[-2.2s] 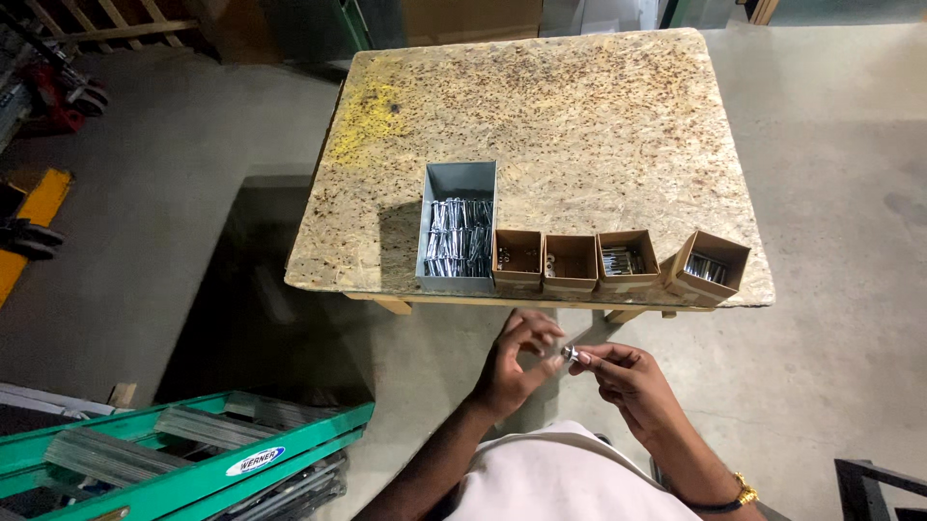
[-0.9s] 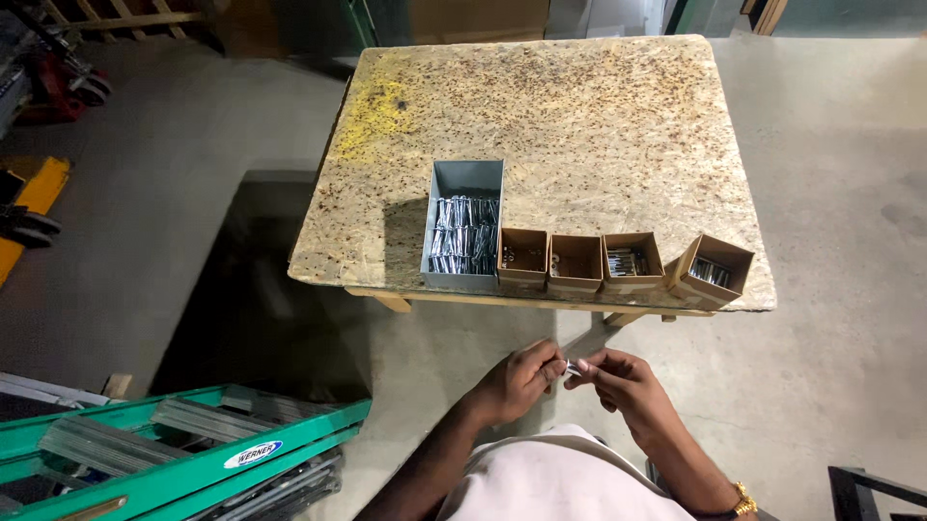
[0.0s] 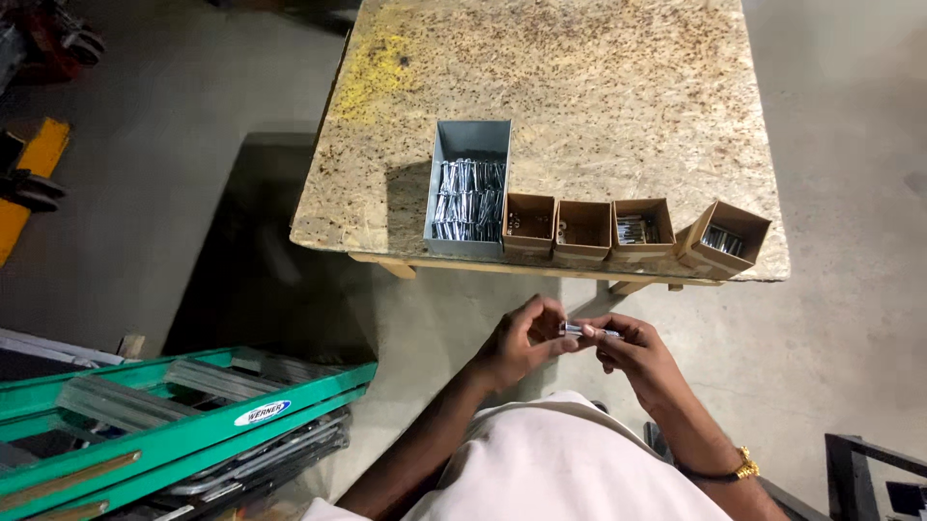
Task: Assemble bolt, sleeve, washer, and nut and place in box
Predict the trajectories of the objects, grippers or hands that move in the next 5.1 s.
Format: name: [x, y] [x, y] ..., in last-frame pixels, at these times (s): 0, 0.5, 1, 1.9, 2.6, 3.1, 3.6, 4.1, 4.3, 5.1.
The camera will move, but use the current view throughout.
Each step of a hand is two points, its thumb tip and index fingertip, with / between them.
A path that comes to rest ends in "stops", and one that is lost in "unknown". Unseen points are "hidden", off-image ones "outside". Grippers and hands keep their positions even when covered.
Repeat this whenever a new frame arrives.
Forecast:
assembled silver sleeve anchor bolt: [587, 331] [481, 243] [474, 179] hidden hidden hidden hidden hidden hidden hidden
silver threaded bolt: hidden hidden hidden hidden hidden [754, 347] [792, 327] [724, 332] [737, 336] [655, 301]
silver metal sleeve: hidden hidden hidden hidden hidden hidden hidden hidden [663, 213] [644, 298]
left hand: [571, 338]/[564, 321] [480, 231]/[484, 220] [477, 182]/[477, 183] [521, 312]/[522, 304] [625, 285]/[625, 277] [651, 234]/[646, 226] [636, 249]/[638, 246] [632, 231]/[632, 231] [669, 225]/[664, 215] [664, 310]/[659, 285]
right hand: [584, 329]/[576, 325] [604, 326]/[599, 317] [683, 339]/[677, 337] [721, 240]/[720, 243] [741, 235]/[750, 231] [758, 335]/[767, 343] [796, 336]/[777, 322] [736, 339]/[721, 342] [744, 340]/[731, 342] [672, 287]/[651, 283]

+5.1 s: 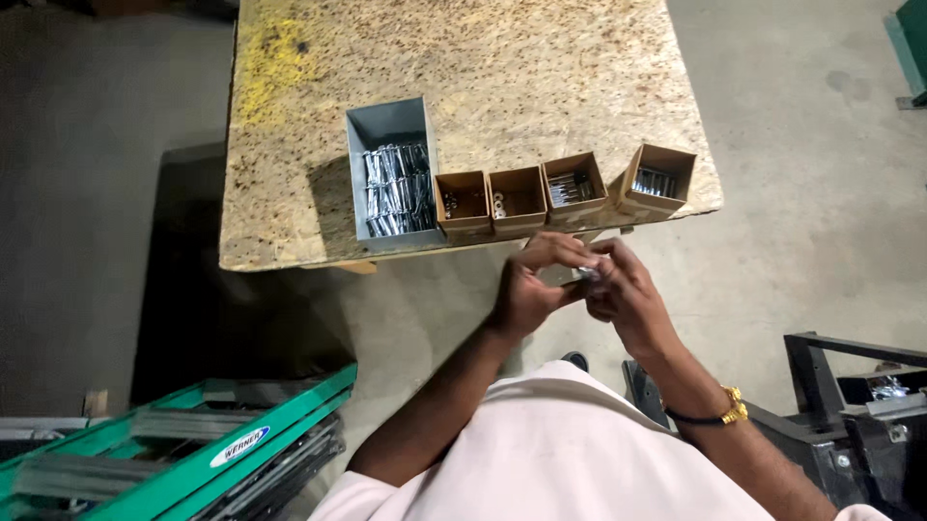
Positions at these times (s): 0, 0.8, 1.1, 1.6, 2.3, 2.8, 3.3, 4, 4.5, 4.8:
silver threaded bolt: [591, 275] [650, 306] [652, 308] [658, 312] [641, 289] [566, 257] [570, 274] [619, 292] [582, 279] [542, 295]
small metal washer: hidden hidden hidden hidden [556, 206] [556, 254] hidden hidden hidden hidden
left hand: [599, 285]/[590, 261] [521, 205]/[522, 208] [522, 208]/[520, 210] [522, 190]/[521, 200] [559, 203]/[554, 202] [556, 271]/[563, 260] [512, 235]/[517, 231] [480, 188]/[482, 195] [522, 224]/[521, 221] [528, 301]/[518, 284]
right hand: [604, 259]/[586, 257] [656, 303]/[645, 297] [657, 306]/[647, 301] [663, 311]/[652, 304] [647, 280]/[631, 278] [574, 252]/[552, 245] [577, 271]/[565, 268] [626, 292]/[617, 284] [582, 288]/[577, 281] [544, 297]/[537, 295]

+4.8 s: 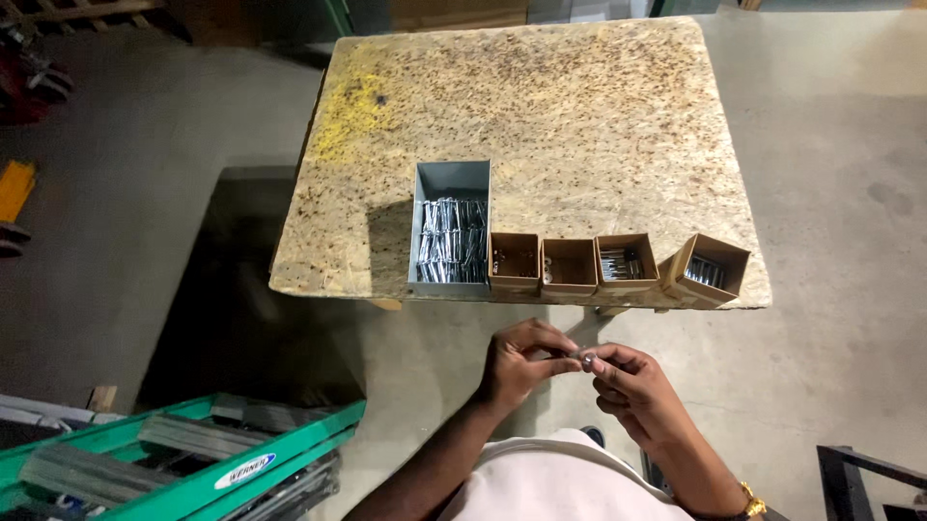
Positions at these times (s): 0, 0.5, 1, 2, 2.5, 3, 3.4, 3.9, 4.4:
silver threaded bolt: [589, 362] [559, 368] [555, 370] [568, 365] [570, 360] [573, 356] [567, 354] [567, 354] [558, 356]
small hex nut: [577, 355] [550, 363] [544, 366] [556, 364] [560, 357] [563, 350] [556, 350] [558, 349] [550, 353]
left hand: [581, 367]/[573, 349] [559, 381]/[539, 363] [545, 376]/[540, 359] [547, 370]/[549, 342] [550, 358]/[535, 329] [560, 358]/[540, 327] [542, 354]/[541, 321] [558, 358]/[536, 332] [545, 360]/[538, 326]
right hand: [591, 365]/[584, 361] [565, 367]/[569, 385] [564, 367]/[558, 374] [577, 360]/[561, 355] [578, 354]/[565, 351] [580, 351]/[564, 347] [577, 348]/[568, 349] [576, 348]/[564, 345] [567, 349]/[569, 366]

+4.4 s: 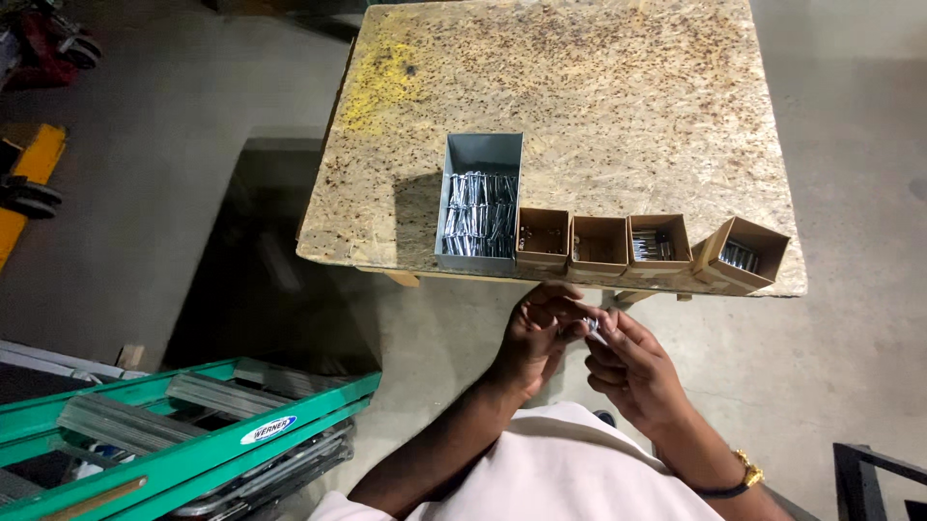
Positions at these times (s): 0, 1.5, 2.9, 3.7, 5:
silver threaded bolt: [595, 330] [471, 210] hidden hidden hidden
left hand: [585, 331]/[579, 298] [483, 221]/[472, 210] [609, 334]/[608, 328] [655, 238]/[655, 244] [642, 241]/[655, 225]
right hand: [606, 323]/[606, 340] [667, 335]/[657, 333] [752, 243]/[751, 239] [800, 361]/[785, 342] [788, 351]/[761, 342]

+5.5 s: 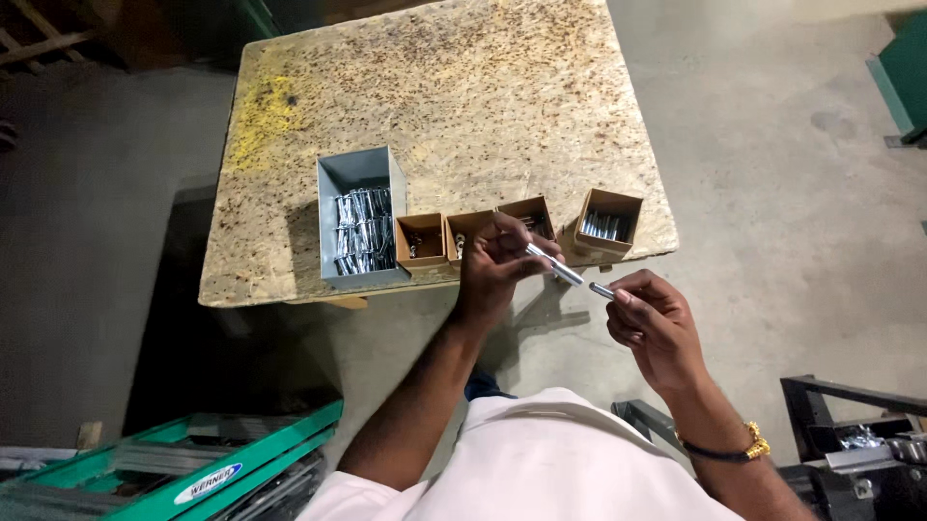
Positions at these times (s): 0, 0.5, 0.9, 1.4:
silver metal sleeve: [555, 265] [557, 297] [541, 294] hidden
left hand: [556, 263]/[528, 242] [581, 309]/[580, 289] [582, 314]/[575, 288] [599, 329]/[612, 299]
right hand: [619, 296]/[607, 291] [599, 300]/[595, 295] [607, 297]/[603, 296] [584, 308]/[566, 306]

